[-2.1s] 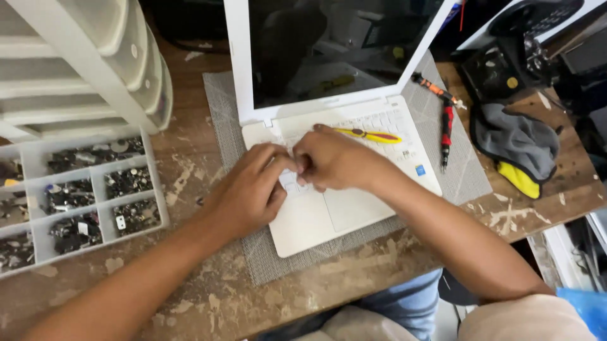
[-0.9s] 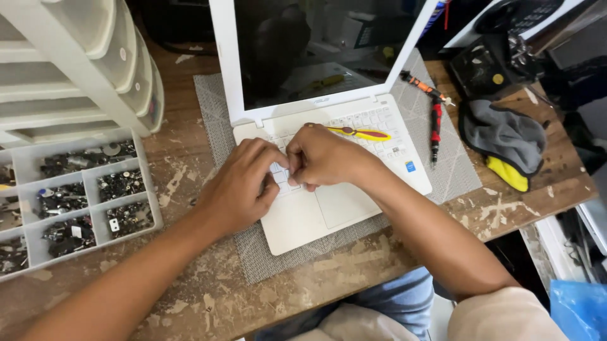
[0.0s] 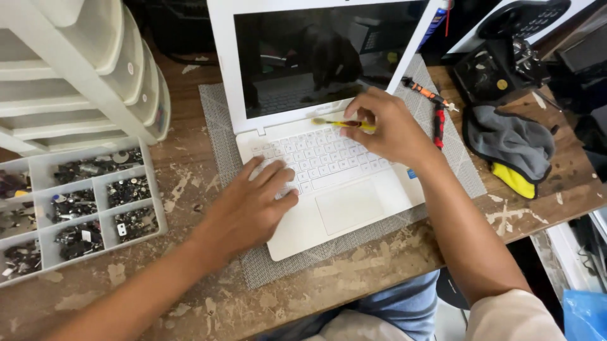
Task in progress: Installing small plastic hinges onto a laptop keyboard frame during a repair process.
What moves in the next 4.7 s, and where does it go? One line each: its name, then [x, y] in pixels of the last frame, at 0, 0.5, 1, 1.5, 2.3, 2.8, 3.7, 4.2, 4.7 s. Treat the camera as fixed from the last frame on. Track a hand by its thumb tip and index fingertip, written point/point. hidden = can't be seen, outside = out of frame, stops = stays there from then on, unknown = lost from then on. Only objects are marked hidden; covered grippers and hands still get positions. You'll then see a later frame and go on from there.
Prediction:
yellow and red toothbrush: [351, 124] [342, 138] [325, 173] [340, 151] [345, 151] [346, 152] [345, 137] stops
left hand: [275, 199]/[293, 199] [265, 190]/[282, 190] [264, 183]/[277, 187] [294, 197]/[290, 178] [297, 196]/[317, 180] [291, 185]/[310, 168] [274, 167]/[276, 147] [276, 197]/[284, 199] [281, 200]/[282, 202]
right hand: [346, 133]/[347, 118] [345, 144]/[339, 143] [332, 175]/[335, 181] [339, 159]/[338, 159] [338, 163]/[335, 159] [336, 164]/[334, 160] [308, 196]/[305, 200] [311, 191]/[304, 197] [303, 190]/[301, 186]

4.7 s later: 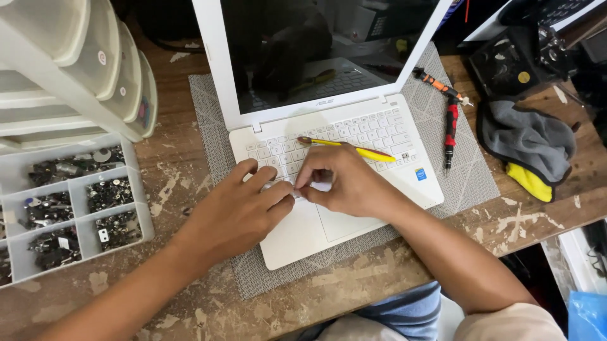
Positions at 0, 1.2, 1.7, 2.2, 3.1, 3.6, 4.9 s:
orange and black screwdriver: [438, 85] [438, 85] [438, 85] [438, 85] [438, 85] [438, 85] [474, 60]
left hand: [277, 204]/[278, 206] [268, 190]/[272, 202] [268, 195]/[275, 207] [270, 197]/[282, 204] [267, 188]/[269, 198] [270, 199]/[283, 203] [275, 198]/[283, 203]
right hand: [301, 194]/[298, 190] [298, 192]/[294, 190] [298, 193]/[296, 191] [300, 192]/[299, 192] [310, 183]/[306, 182] [366, 150]/[358, 138] [472, 72]/[481, 64]

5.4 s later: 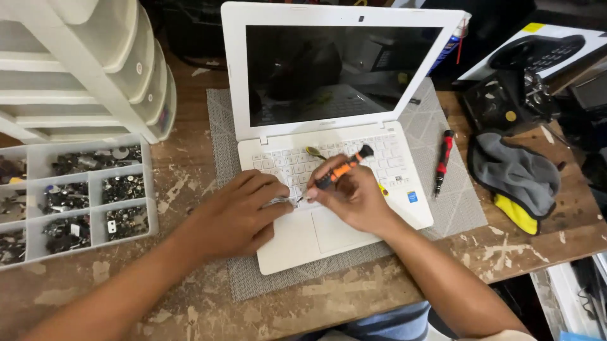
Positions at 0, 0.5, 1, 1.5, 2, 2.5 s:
left hand: [273, 220]/[284, 213] [270, 301]/[290, 202] [274, 286]/[291, 204] stops
right hand: [310, 191]/[317, 176] [305, 196]/[314, 185] [305, 196]/[313, 188] [305, 197]/[313, 186] [301, 199]/[305, 192] [303, 197]/[315, 186]

